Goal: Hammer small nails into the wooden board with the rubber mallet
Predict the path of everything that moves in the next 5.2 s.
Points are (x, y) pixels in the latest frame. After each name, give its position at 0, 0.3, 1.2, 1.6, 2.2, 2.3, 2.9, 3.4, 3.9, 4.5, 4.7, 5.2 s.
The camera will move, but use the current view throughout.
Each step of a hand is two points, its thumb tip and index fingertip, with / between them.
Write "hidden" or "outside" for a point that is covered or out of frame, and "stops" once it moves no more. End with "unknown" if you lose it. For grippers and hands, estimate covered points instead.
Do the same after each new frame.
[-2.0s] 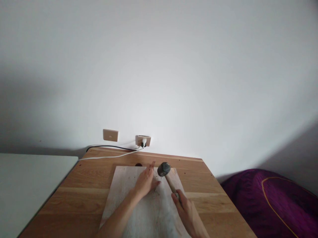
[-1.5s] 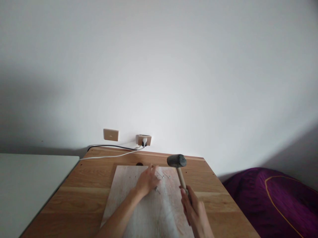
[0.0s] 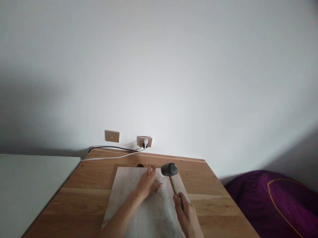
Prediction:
rubber mallet with wooden handle: (171, 178) (167, 182) (166, 179) (168, 184) (171, 190) (170, 190) (169, 189) (170, 190) (169, 190) (170, 189) (168, 180) (167, 176)

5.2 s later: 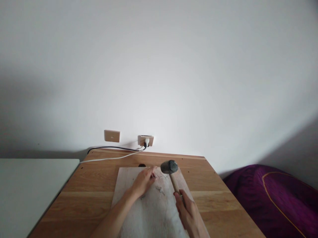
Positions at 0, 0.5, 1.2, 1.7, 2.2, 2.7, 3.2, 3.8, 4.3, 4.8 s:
rubber mallet with wooden handle: (172, 176) (177, 177) (167, 180) (167, 180) (173, 175) (177, 186) (177, 191) stops
left hand: (155, 179)/(158, 170) (155, 182)/(158, 167) (154, 179)/(158, 174) (156, 181)/(158, 167) (156, 183)/(157, 165) (157, 182)/(158, 169) (158, 190)/(164, 191) (145, 173)/(148, 175) (148, 176)/(150, 178) (148, 177)/(150, 178)
right hand: (176, 193)/(174, 195) (178, 195)/(174, 191) (173, 197)/(170, 199) (173, 195)/(170, 196) (176, 195)/(172, 193) (184, 206)/(180, 204) (182, 211)/(181, 207) stops

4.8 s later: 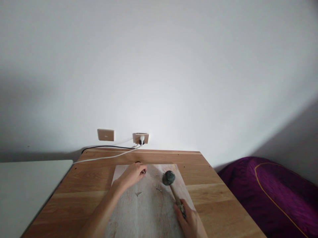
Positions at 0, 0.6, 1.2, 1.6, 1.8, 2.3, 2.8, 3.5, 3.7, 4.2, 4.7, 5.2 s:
rubber mallet with wooden handle: (172, 186) (172, 186) (172, 186) (172, 186) (172, 187) (172, 186) (171, 184) (160, 170) (160, 175) (152, 177) (163, 176) (152, 178)
left hand: (143, 174)/(145, 175) (144, 175)/(146, 176) (144, 174)/(146, 176) (143, 174)/(147, 176) (144, 174)/(147, 176) (143, 174)/(148, 174) (142, 176)/(149, 170) (143, 177)/(146, 173) (145, 175)/(148, 177) (143, 179)/(147, 168) (144, 174)/(146, 177) (144, 182)/(148, 169)
right hand: (176, 203)/(176, 201) (176, 204)/(176, 202) (177, 205)/(177, 200) (176, 204)/(176, 201) (177, 204)/(176, 201) (177, 205)/(176, 201) (175, 201)/(174, 200) (163, 188)/(162, 187) (163, 191)/(162, 190) (157, 192)/(156, 190) (167, 192)/(164, 193) (157, 193)/(157, 190)

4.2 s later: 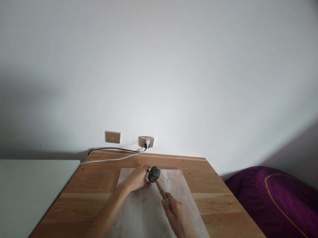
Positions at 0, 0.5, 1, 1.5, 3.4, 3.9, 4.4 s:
rubber mallet with wooden handle: (158, 182) (170, 182) (158, 184) (172, 177) (177, 193) stops
left hand: (149, 184)/(153, 173) (149, 179)/(151, 182) (150, 187)/(153, 174) (151, 180)/(152, 182) (151, 181)/(152, 180) (163, 197)/(165, 202) (157, 190)/(162, 190)
right hand: (164, 199)/(162, 197) (174, 200)/(170, 200) (164, 200)/(162, 197) (176, 197)/(172, 194) (184, 213)/(183, 210) unknown

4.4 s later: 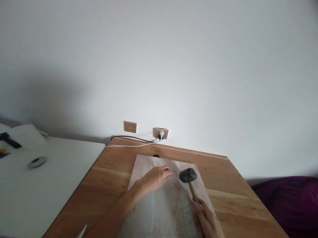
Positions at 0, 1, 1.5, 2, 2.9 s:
rubber mallet with wooden handle: (191, 184) (192, 184) (191, 184) (184, 180) (174, 168)
left hand: (168, 176)/(174, 177) (157, 166)/(161, 165) (158, 167)/(161, 168) (157, 167)/(162, 163) (158, 168)/(163, 160)
right hand: (195, 202)/(193, 200) (196, 201)/(193, 200) (196, 202)/(193, 200) (188, 196)/(184, 194) (177, 185)/(176, 182)

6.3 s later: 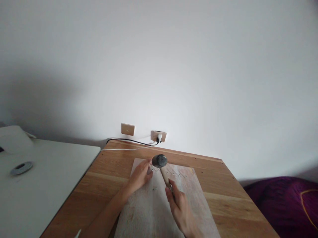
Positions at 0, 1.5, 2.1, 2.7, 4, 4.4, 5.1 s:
rubber mallet with wooden handle: (162, 169) (172, 169) (173, 173) (175, 173) (176, 190) (176, 189) (156, 172)
left hand: (150, 172)/(154, 162) (154, 174)/(154, 158) (150, 172)/(156, 162) (151, 176)/(154, 172) (145, 170)/(148, 173) (148, 169)/(150, 171) (149, 175)/(147, 158)
right hand: (168, 188)/(166, 182) (172, 189)/(169, 182) (176, 190)/(173, 188) (180, 194)/(176, 190) (187, 208)/(179, 205) (187, 210)/(179, 205) (162, 187)/(158, 186)

